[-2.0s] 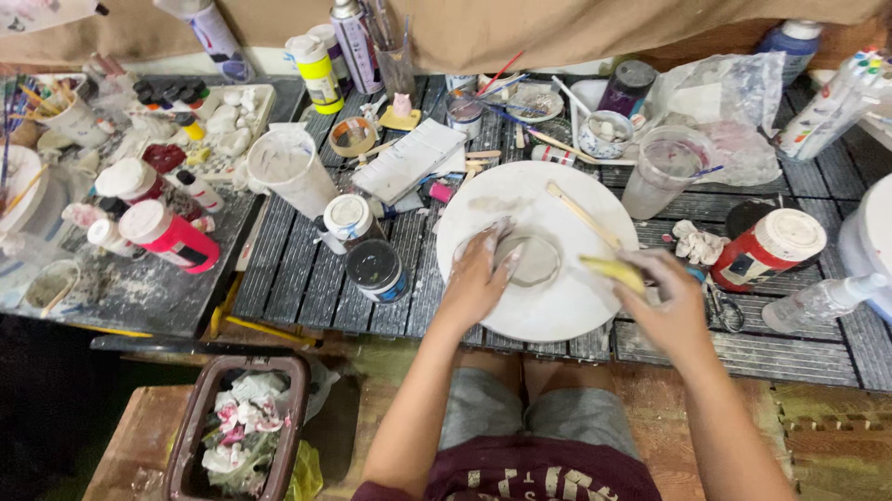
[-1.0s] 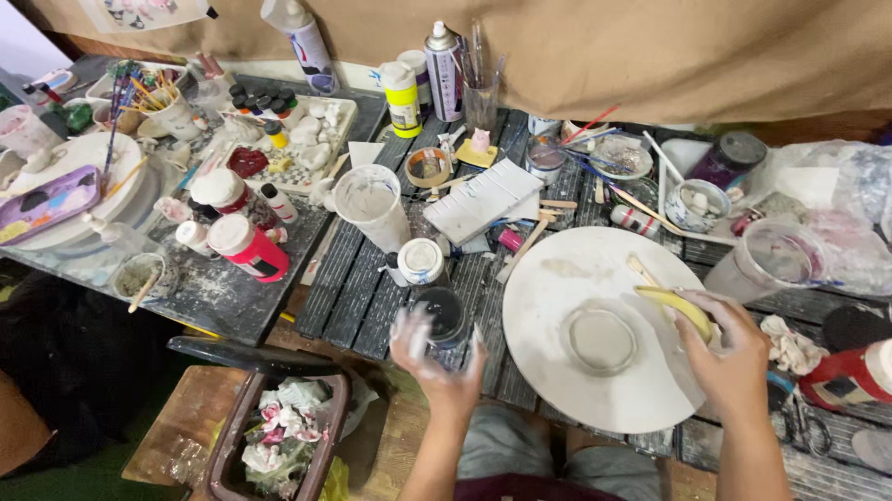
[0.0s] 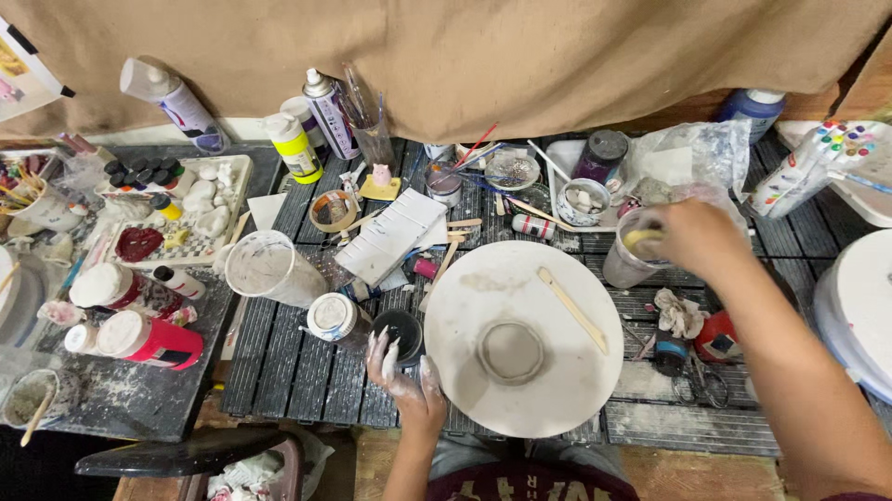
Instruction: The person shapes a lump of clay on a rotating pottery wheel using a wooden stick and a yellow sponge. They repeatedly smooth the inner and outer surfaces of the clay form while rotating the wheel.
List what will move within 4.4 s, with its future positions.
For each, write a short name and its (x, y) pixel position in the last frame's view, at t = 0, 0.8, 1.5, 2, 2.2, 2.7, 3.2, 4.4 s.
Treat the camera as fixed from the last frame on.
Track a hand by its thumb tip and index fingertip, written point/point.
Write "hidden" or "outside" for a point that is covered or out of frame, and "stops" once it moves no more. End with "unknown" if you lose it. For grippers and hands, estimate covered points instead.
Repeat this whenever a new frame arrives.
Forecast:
yellow round sponge: (641, 241) (628, 237) (542, 303) (558, 333) (609, 341) (545, 421) (542, 416) (536, 411)
small round clay dish: (510, 351) (510, 351) (510, 351) (520, 362) stops
left hand: (423, 359)/(395, 343) (458, 349)/(455, 327) (466, 348)/(461, 318) (482, 386)/(488, 354) (487, 409)/(503, 369) (493, 436)/(519, 392) (499, 436)/(522, 382) (503, 438)/(515, 377)
right hand: (642, 249)/(641, 229) (631, 247)/(626, 228) (551, 328)/(549, 309) (573, 346)/(562, 328) (610, 356)/(600, 331) (574, 439)/(560, 427) (566, 438)/(560, 428) (553, 421)/(540, 415)

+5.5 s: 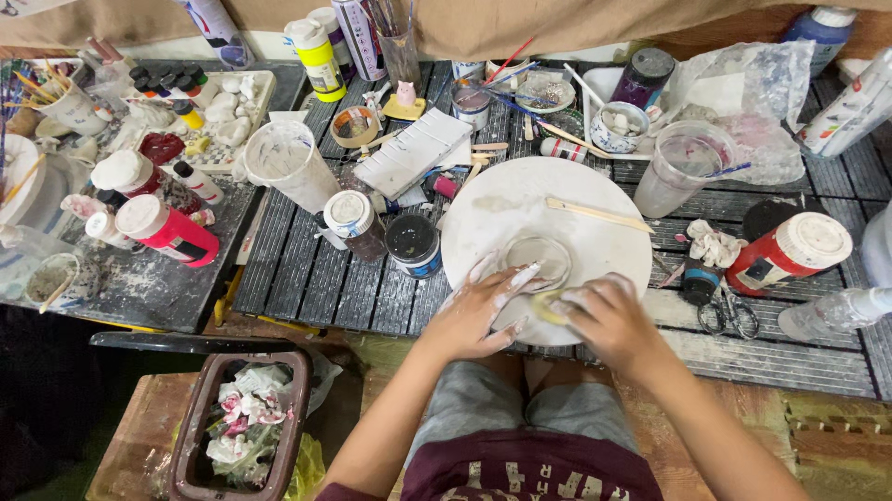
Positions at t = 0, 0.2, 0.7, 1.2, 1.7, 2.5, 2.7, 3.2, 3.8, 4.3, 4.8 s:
yellow round sponge: (552, 306) (564, 309) (622, 264) (635, 242) (549, 294) (562, 298) (625, 275) (637, 183) (606, 180) stops
left hand: (517, 332)/(529, 268) (519, 329)/(529, 266) (518, 321)/(527, 262) (517, 328)/(530, 266) (528, 311)/(497, 225) (526, 307)/(504, 230) (527, 309)/(502, 234) (530, 308)/(503, 227) (499, 268)/(489, 220) stops
right hand: (566, 321)/(559, 310) (571, 326)/(569, 313) (626, 279)/(626, 255) (629, 255)/(633, 231) (555, 316)/(551, 290) (574, 317)/(573, 297) (623, 295)/(628, 275) (625, 193)/(641, 170) (571, 256)/(559, 222) (642, 248)/(668, 224) (629, 255)/(649, 234)

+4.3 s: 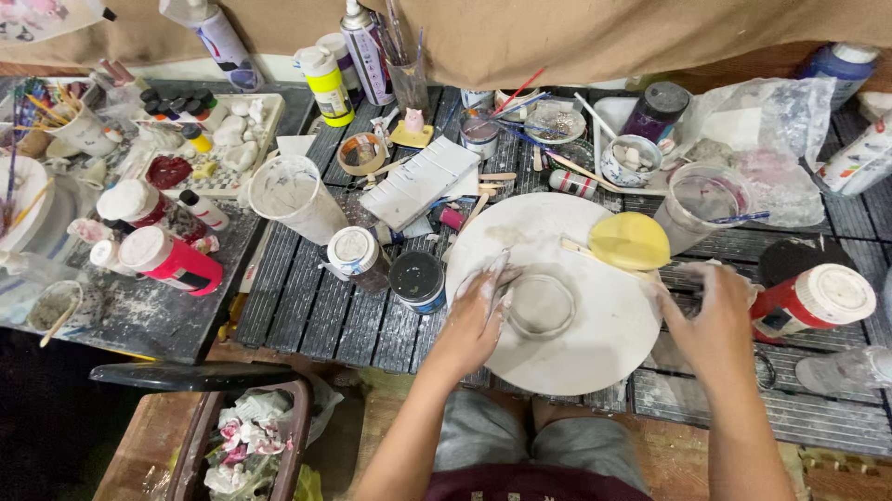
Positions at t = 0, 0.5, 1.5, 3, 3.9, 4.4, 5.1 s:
wooden modeling stick: (610, 262) (611, 264) (596, 292) (607, 283) (617, 379) (609, 373) (608, 381)
left hand: (505, 305)/(499, 259) (503, 301)/(498, 260) (498, 314)/(502, 269) (514, 330)/(499, 272) (518, 340)/(529, 284) (539, 357)/(520, 276) (540, 361)/(518, 279)
right hand: (655, 291)/(682, 267) (641, 296)/(662, 275) (627, 314)/(623, 293) (600, 278)/(596, 281) (596, 372)/(602, 369) (604, 370)/(610, 369) (598, 367)/(603, 365)

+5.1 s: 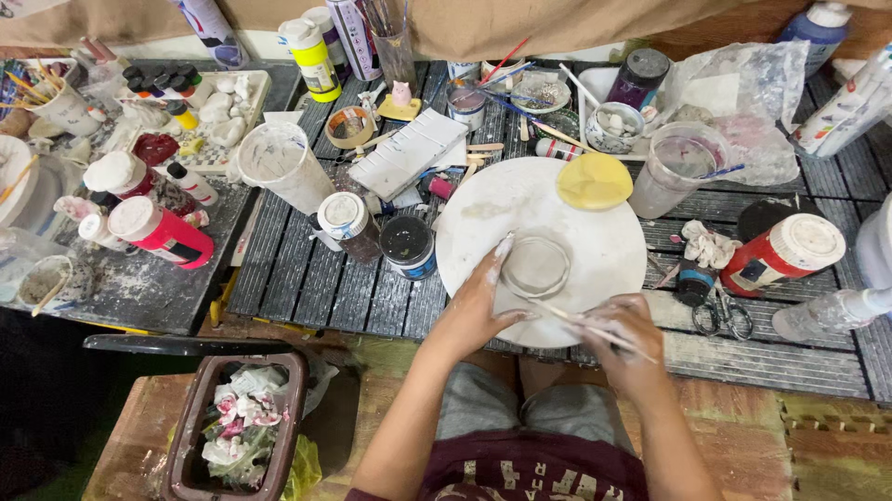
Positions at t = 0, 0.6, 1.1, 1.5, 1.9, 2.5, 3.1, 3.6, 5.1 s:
yellow round sponge: (594, 181) (594, 181) (594, 181) (594, 181) (594, 181) (594, 181) (597, 174) (586, 164) (612, 227)
wooden modeling stick: (594, 330) (720, 279) (719, 257) (740, 235) (660, 230) (633, 222) (614, 157) (536, 149) (517, 158)
small round clay dish: (535, 264) (537, 260) (541, 242) (534, 240) stops
left hand: (529, 319)/(507, 238) (525, 307)/(504, 230) (514, 312)/(496, 232) (488, 274)/(481, 226) (491, 281)/(471, 234) (523, 285)/(481, 232) (488, 287)/(479, 237) (504, 261)/(493, 224) (511, 287)/(503, 220)
right hand: (585, 326)/(590, 323) (745, 290)/(719, 299) (726, 270)/(752, 254) (742, 298)/(709, 267) (655, 276)/(644, 267) (627, 272)/(630, 264) (616, 222)/(618, 184) (558, 209)/(560, 170) (611, 282)/(634, 248)

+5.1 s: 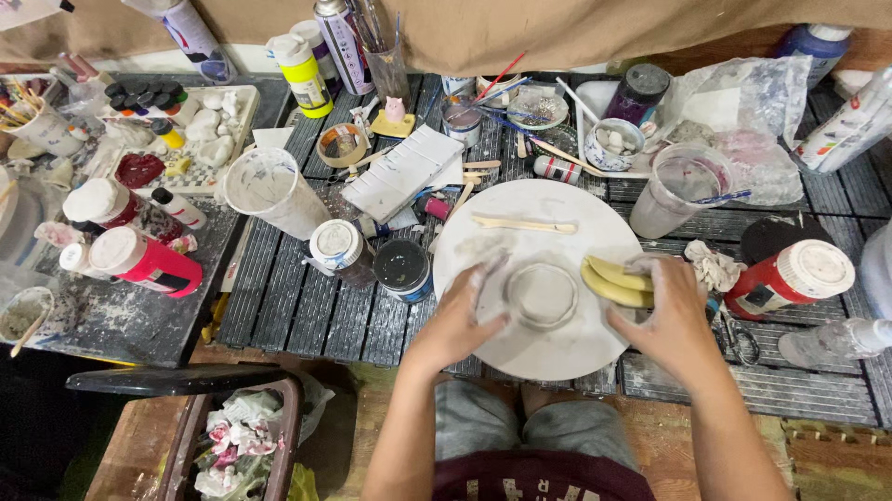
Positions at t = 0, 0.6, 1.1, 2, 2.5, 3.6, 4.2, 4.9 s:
yellow round sponge: (616, 281) (598, 297) (583, 299) (640, 262) (634, 290) (624, 262) (686, 275) (602, 255)
small round clay dish: (541, 295) (543, 292) (545, 298) (547, 295) (563, 287) (572, 272) (572, 268) (546, 281)
left hand: (509, 320)/(500, 251) (545, 345)/(520, 246) (543, 339)/(522, 254) (546, 341)/(518, 251) (555, 329)/(547, 250) (576, 327)/(549, 226) (573, 325)/(566, 226) (497, 328)/(493, 244)
right hand: (612, 311)/(634, 276) (622, 311)/(596, 283) (586, 309)/(568, 294) (640, 278)/(623, 248) (628, 291)/(631, 258) (617, 271)/(624, 246) (683, 277)/(700, 252) (606, 287)/(593, 253)

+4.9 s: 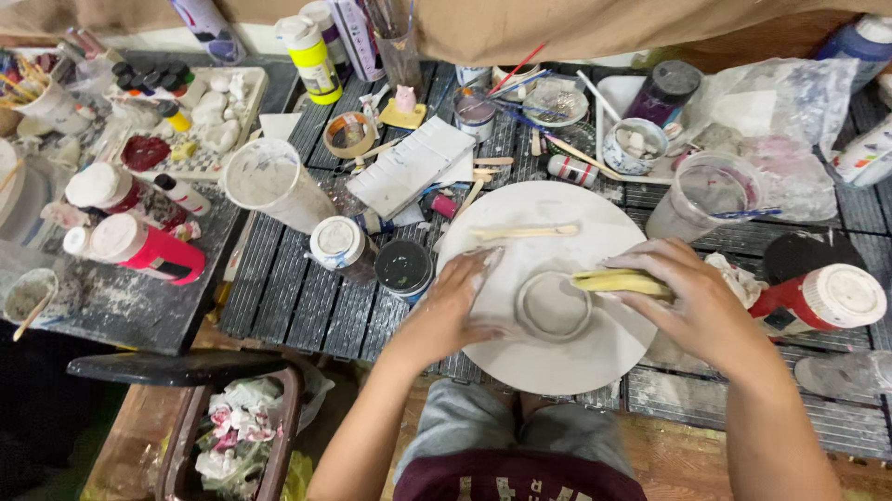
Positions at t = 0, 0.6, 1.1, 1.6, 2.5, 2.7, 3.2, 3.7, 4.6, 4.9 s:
yellow round sponge: (617, 283) (542, 300) (541, 311) (561, 322) (575, 312) (545, 298) (613, 274) (590, 271) (644, 252) (606, 249)
small round clay dish: (553, 305) (532, 308) (527, 310) (526, 310) (523, 309) (525, 311) (553, 298) (553, 298) (553, 298) (554, 254)
left hand: (500, 338)/(500, 251) (513, 348)/(495, 286) (516, 347)/(492, 285) (517, 347)/(495, 283) (520, 348)/(497, 281) (519, 349)/(497, 281) (476, 306)/(461, 270) (503, 324)/(507, 290) (492, 300)/(493, 261) (512, 244)/(515, 207)
right hand: (619, 304)/(607, 266) (558, 316)/(538, 292) (558, 323)/(539, 304) (580, 330)/(551, 314) (591, 320)/(561, 305) (568, 306)/(542, 294) (620, 295)/(597, 272) (602, 289)/(585, 264) (634, 262)/(637, 237) (597, 261)/(600, 239)

